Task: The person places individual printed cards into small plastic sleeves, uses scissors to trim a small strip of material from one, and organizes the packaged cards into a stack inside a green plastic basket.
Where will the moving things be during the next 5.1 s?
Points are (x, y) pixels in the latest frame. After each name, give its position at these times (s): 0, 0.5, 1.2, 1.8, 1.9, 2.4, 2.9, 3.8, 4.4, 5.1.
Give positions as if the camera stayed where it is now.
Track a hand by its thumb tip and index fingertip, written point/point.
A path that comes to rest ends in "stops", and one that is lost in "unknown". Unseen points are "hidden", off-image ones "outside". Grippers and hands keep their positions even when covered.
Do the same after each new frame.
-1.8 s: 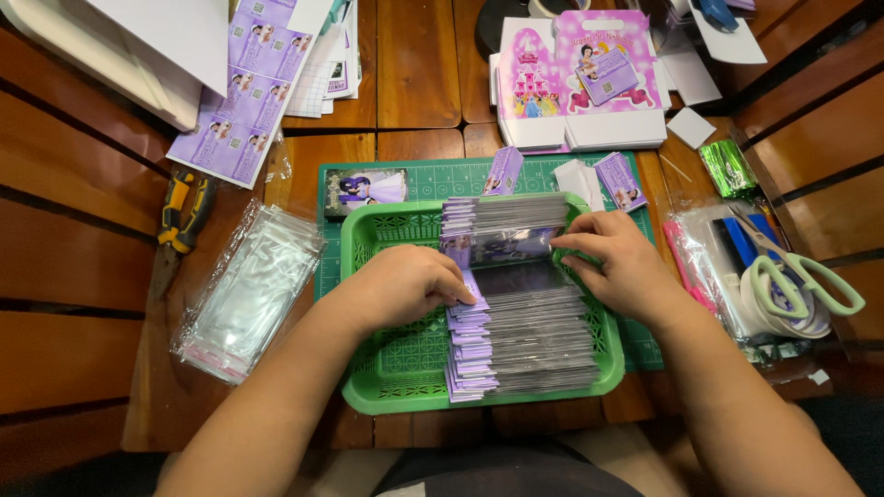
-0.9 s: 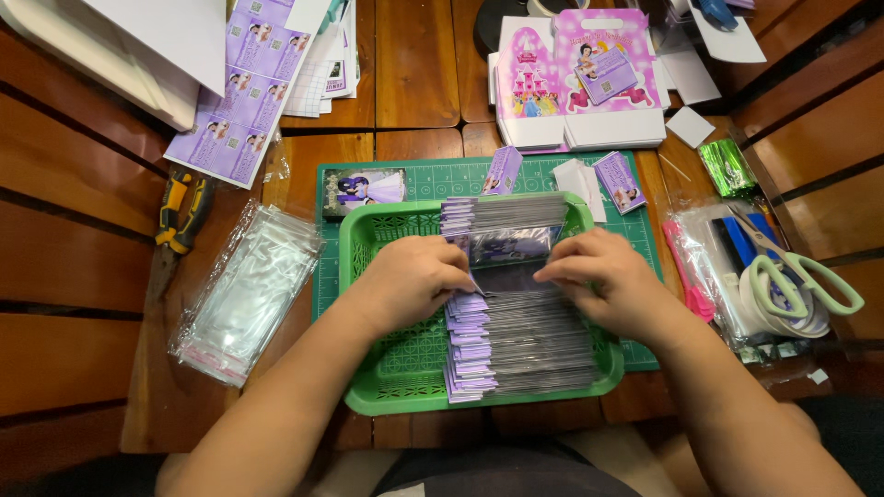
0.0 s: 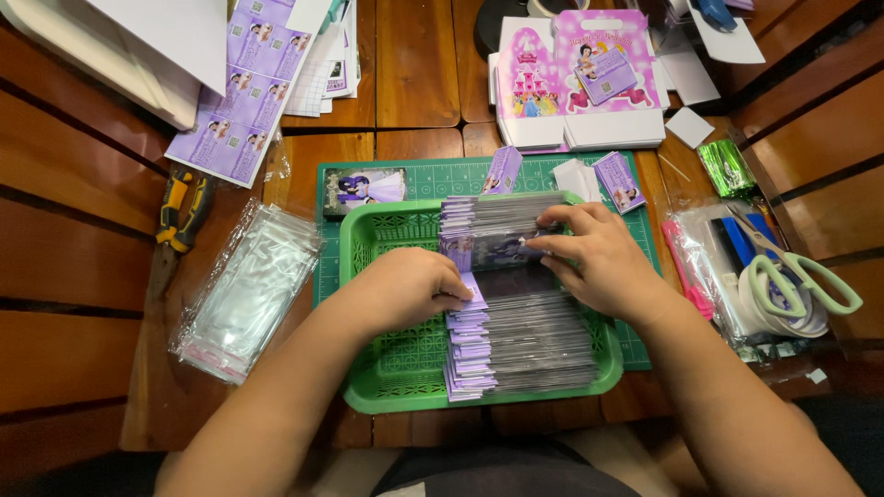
left hand: (458, 304)/(464, 303) (456, 309)/(464, 308) (454, 311)/(466, 306) (456, 300)/(461, 304) (459, 291)/(464, 297) (453, 250)/(453, 253) (446, 320)/(458, 308) (454, 302)/(447, 302) (459, 255)/(457, 255) (466, 283)/(466, 256)
right hand: (545, 261)/(532, 245) (546, 268)/(532, 246) (546, 270)/(532, 247) (546, 267)/(534, 247) (546, 268)/(535, 246) (543, 252)/(527, 237) (539, 253)/(526, 236) (538, 254)/(526, 236) (538, 252)/(532, 241) (536, 279)/(528, 263)

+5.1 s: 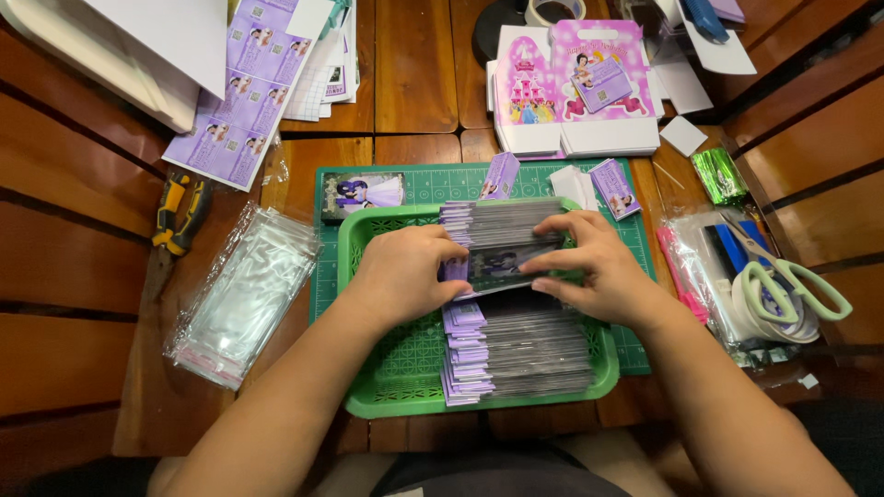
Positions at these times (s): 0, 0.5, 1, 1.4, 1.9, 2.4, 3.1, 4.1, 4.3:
left hand: (463, 288)/(463, 260) (448, 266)/(456, 257) (436, 260)/(444, 245) (451, 324)/(453, 318) (455, 324)/(451, 324) (453, 322)/(439, 321) (450, 259)/(436, 264) (455, 329)/(448, 326) (454, 326)/(451, 321)
right hand: (533, 284)/(525, 268) (534, 310)/(527, 258) (531, 288)/(532, 258) (525, 265)/(538, 256) (528, 265)/(538, 255) (528, 265)/(538, 256) (533, 267)/(533, 257) (530, 259)/(532, 252) (529, 259)/(533, 252)

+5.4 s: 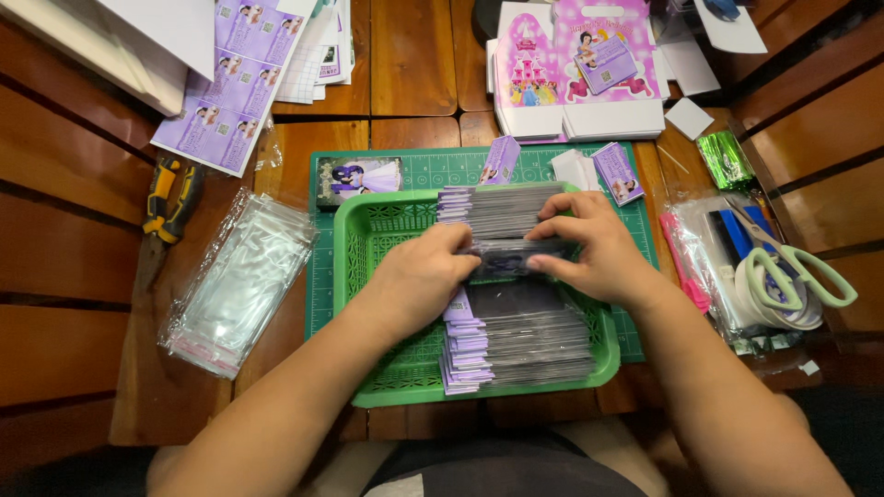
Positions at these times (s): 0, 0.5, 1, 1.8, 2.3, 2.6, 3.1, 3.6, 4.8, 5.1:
left hand: (467, 268)/(468, 270) (447, 332)/(457, 320) (442, 319)/(453, 302) (448, 326)/(462, 305) (452, 318)/(463, 296) (464, 303)/(458, 299) (454, 269)/(445, 265) (460, 295)/(454, 266) (471, 342)/(456, 264) (465, 332)/(456, 267)
right hand: (531, 263)/(533, 238) (530, 257)/(532, 239) (530, 255)/(534, 239) (529, 254)/(533, 237) (530, 254)/(534, 239) (529, 254)/(532, 238) (530, 258)/(534, 241) (529, 273)/(533, 240) (525, 297)/(534, 239) (529, 289)/(533, 241)

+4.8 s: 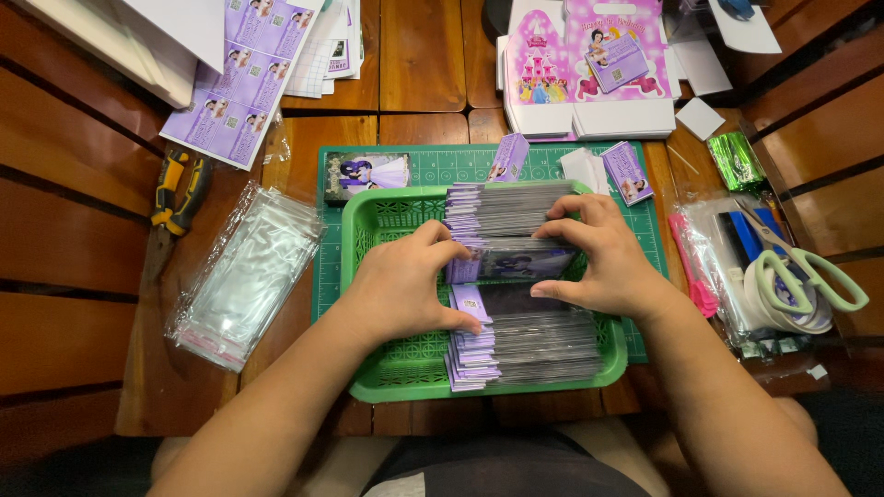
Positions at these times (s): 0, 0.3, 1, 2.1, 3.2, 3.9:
left hand: (477, 339)/(463, 260) (471, 328)/(463, 263) (461, 307)/(462, 264) (437, 278)/(450, 259) (449, 315)/(463, 320) (449, 305)/(472, 305)
right hand: (531, 295)/(542, 237) (536, 287)/(541, 239) (536, 306)/(539, 238) (538, 255)/(540, 237) stops

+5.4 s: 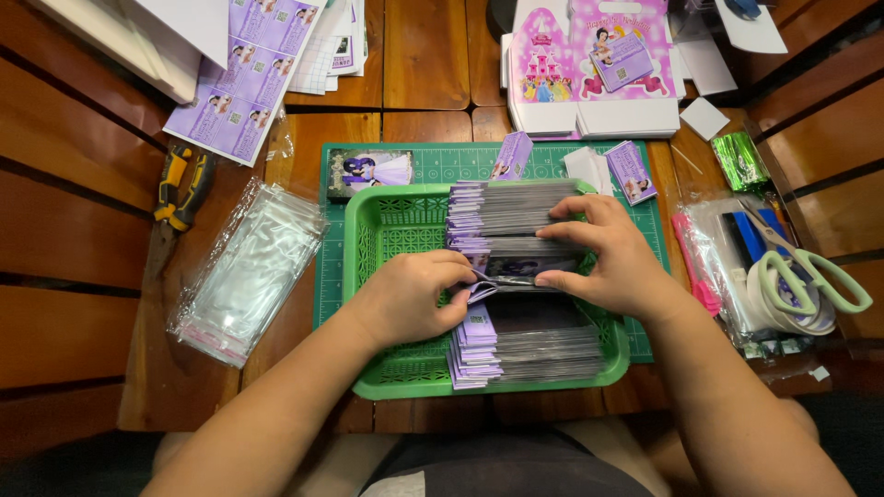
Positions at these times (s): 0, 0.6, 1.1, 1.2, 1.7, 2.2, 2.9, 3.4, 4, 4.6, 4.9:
left hand: (466, 296)/(473, 284) (468, 286)/(473, 273) (470, 277)/(472, 276) (468, 273)/(468, 272) (461, 268)/(455, 258) (471, 331)/(480, 323) (475, 311)/(464, 311) (467, 284)/(466, 285) (469, 295)/(467, 300) (469, 331)/(471, 323) (467, 338)/(470, 334)
right hand: (539, 280)/(544, 236) (523, 288)/(493, 291) (509, 302)/(495, 298) (509, 321)/(503, 309) (513, 336)/(511, 313) (525, 325)/(517, 311) (519, 327)/(515, 316) (530, 299)/(521, 306) (531, 305)/(524, 314) (534, 265)/(531, 272) (533, 269)/(530, 272)

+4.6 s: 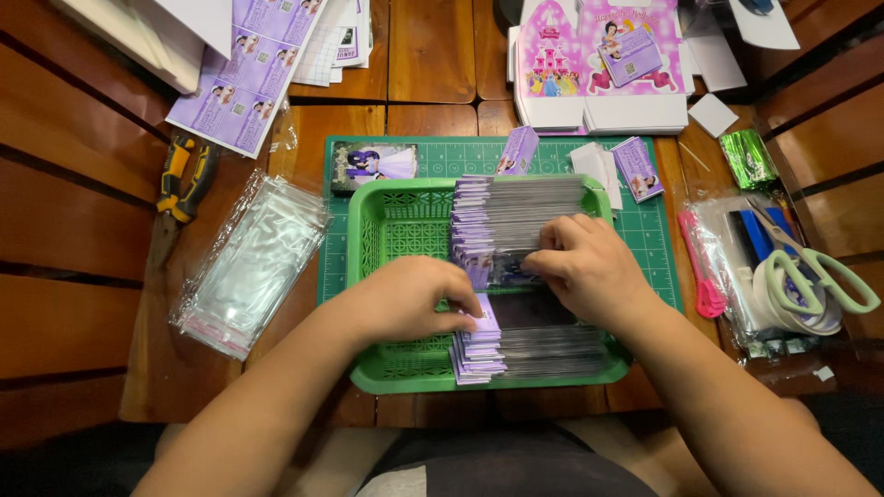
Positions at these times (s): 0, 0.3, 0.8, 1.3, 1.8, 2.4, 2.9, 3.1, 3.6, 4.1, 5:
left hand: (473, 325)/(475, 317) (470, 332)/(474, 328) (472, 327)/(474, 319) (465, 318)/(471, 323) (463, 308)/(481, 305) (470, 334)/(482, 306) (470, 329)/(472, 316) (470, 329)/(465, 320) (478, 299)/(472, 301) (468, 299)/(474, 293) (470, 314)/(476, 297)
right hand: (538, 260)/(536, 266) (537, 264)/(535, 267) (536, 266)/(533, 266) (537, 273)/(531, 266) (527, 275)/(533, 268) (524, 340)/(523, 267) (524, 342)/(523, 269) (524, 342)/(521, 269) (515, 317)/(513, 289) (514, 304)/(518, 293) (513, 314)/(515, 297)

